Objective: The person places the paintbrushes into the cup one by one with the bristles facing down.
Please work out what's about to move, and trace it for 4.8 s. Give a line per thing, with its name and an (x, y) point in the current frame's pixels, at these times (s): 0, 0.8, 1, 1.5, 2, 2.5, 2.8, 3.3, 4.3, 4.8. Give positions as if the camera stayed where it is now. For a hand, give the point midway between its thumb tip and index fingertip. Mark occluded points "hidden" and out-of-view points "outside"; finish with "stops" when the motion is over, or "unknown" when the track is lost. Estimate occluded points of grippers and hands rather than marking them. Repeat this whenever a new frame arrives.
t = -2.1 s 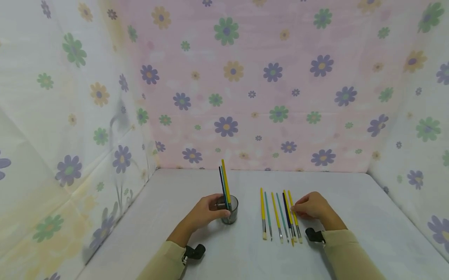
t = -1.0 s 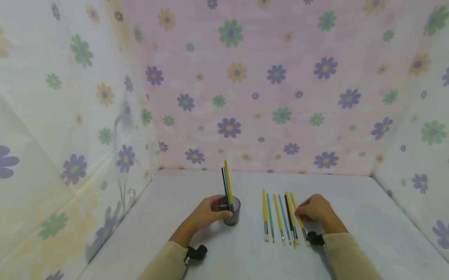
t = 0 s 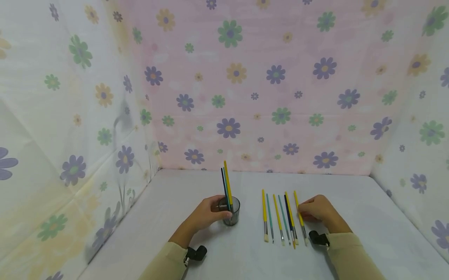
yellow paintbrush: (300, 216) (301, 215) (300, 213) (297, 206) (289, 197) (280, 185) (271, 178) (258, 173) (240, 182) (236, 190)
right hand: (297, 210) (296, 207) (295, 205) (290, 197) (283, 189) (275, 175) (268, 170) (254, 168) (236, 176) (231, 183)

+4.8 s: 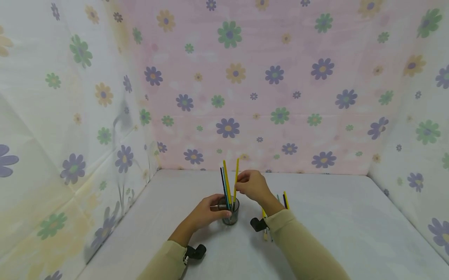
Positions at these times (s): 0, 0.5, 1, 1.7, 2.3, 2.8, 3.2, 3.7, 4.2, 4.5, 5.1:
yellow paintbrush: (286, 199) (286, 199) (286, 199) (286, 199) (286, 199) (286, 199) (286, 199) (286, 199) (296, 215) stops
right hand: (231, 182) (229, 186) (228, 187) (229, 186) (247, 181) (265, 187) (278, 197) (285, 208) (289, 209) stops

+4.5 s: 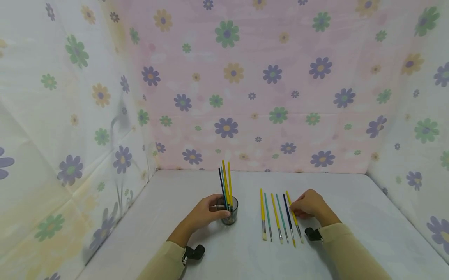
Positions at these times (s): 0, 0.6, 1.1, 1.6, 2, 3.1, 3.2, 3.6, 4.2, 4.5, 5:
yellow paintbrush: (295, 216) (295, 216) (292, 211) (286, 203) (278, 195) (261, 174) (258, 173) (250, 171) (239, 178) (237, 183) (235, 190)
right hand: (291, 208) (291, 208) (288, 202) (280, 192) (272, 185) (257, 168) (255, 167) (246, 166) (235, 173) (232, 178) (230, 184)

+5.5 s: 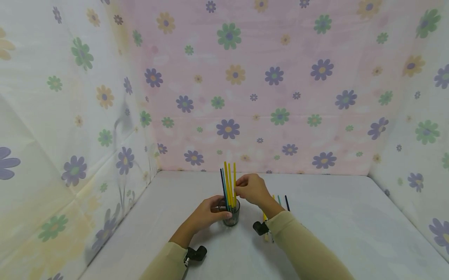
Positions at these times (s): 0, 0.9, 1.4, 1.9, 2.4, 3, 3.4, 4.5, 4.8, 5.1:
dark navy paintbrush: (287, 204) (287, 204) (287, 204) (287, 204) (287, 204) (287, 204) (291, 221) (300, 222) (300, 220) (298, 218)
right hand: (230, 187) (230, 186) (242, 184) (258, 187) (273, 195) (283, 208) (284, 210) (295, 209) (295, 208) (293, 204)

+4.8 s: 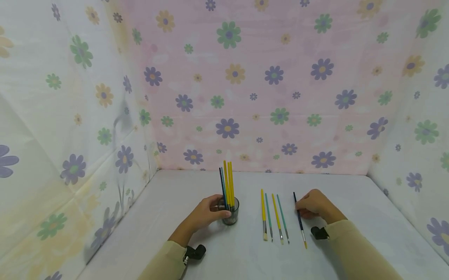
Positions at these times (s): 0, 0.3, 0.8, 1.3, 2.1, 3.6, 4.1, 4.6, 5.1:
dark navy paintbrush: (300, 219) (297, 217) (289, 207) (278, 196) (261, 178) (238, 195) stops
right hand: (294, 207) (292, 204) (284, 193) (272, 182) (259, 167) (235, 184) (233, 187) (234, 189) (243, 185)

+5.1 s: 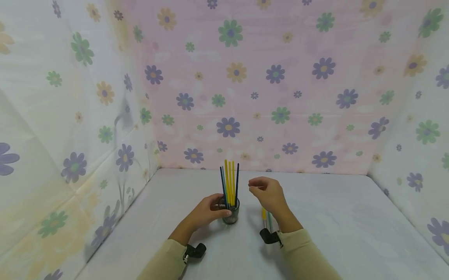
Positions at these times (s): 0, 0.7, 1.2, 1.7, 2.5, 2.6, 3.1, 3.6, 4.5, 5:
thin teal paintbrush: (283, 216) (283, 216) (283, 216) (283, 216) (286, 217) (286, 217) (287, 217) (287, 217) (284, 201) (278, 183)
right hand: (244, 185) (268, 185) (279, 197) (280, 209) (279, 211) (279, 212) (279, 212) (281, 211) (278, 192) (272, 178)

